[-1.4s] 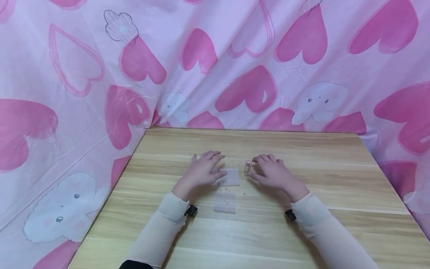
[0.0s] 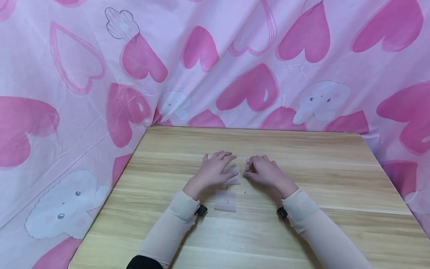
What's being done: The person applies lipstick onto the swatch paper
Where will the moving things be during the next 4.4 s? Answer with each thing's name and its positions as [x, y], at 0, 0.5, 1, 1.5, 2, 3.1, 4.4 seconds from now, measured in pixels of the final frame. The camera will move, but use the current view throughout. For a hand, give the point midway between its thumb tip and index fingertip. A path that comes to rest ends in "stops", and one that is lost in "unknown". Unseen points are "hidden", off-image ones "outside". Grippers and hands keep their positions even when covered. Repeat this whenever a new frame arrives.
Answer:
clear lipstick cap: [249, 162] [249, 162] [250, 161] [249, 160] [247, 159] [243, 161] [238, 164]

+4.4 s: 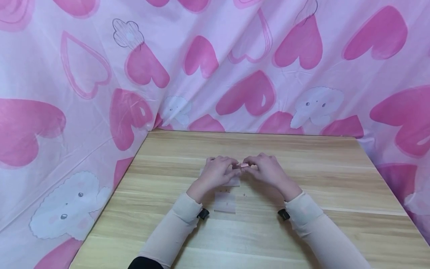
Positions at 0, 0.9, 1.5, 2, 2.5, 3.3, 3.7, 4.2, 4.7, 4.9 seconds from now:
clear lipstick cap: [237, 166] [233, 166] [230, 164] [229, 163] [228, 161] [237, 156] stops
left hand: [240, 169] [236, 168] [232, 165] [232, 164] [232, 161] [239, 158] [239, 158] [242, 159] [239, 154] [233, 152]

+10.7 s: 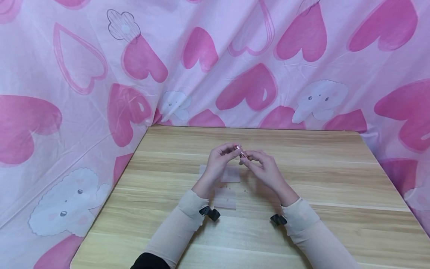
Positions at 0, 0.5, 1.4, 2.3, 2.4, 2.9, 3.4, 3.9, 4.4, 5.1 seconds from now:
pink metallic lipstick tube: [243, 154] [243, 154] [242, 154] [241, 153] [241, 153] [239, 153] [238, 155] [236, 157] [234, 158] [231, 160]
left hand: [241, 149] [241, 149] [241, 149] [241, 149] [241, 149] [238, 154] [218, 160] [206, 168] [206, 172] unknown
right hand: [243, 158] [243, 158] [243, 159] [243, 160] [242, 160] [241, 161] [240, 162] [238, 164] [236, 165] [232, 167]

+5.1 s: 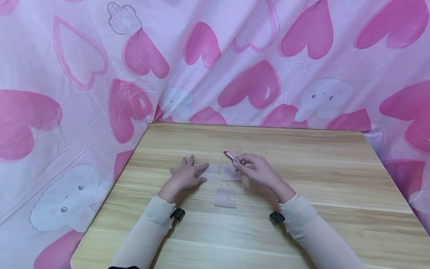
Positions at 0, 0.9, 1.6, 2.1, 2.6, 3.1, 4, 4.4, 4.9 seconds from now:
pink metallic lipstick tube: [232, 158] [223, 164] [219, 167] [219, 167] [219, 168] [218, 168] [216, 172] stops
right hand: [234, 165] [223, 168] [219, 171] [219, 170] [219, 171] [218, 172] [218, 176] [217, 178] [216, 180]

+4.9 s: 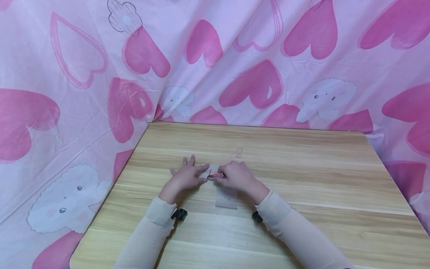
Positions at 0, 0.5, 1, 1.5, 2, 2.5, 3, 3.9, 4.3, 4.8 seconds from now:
pink metallic lipstick tube: [216, 176] [217, 176] [222, 172] [229, 170] [242, 167] [245, 166] [244, 166] [239, 166] stops
right hand: [217, 181] [217, 180] [222, 176] [231, 173] [245, 173] [247, 172] [247, 171] [240, 170] stops

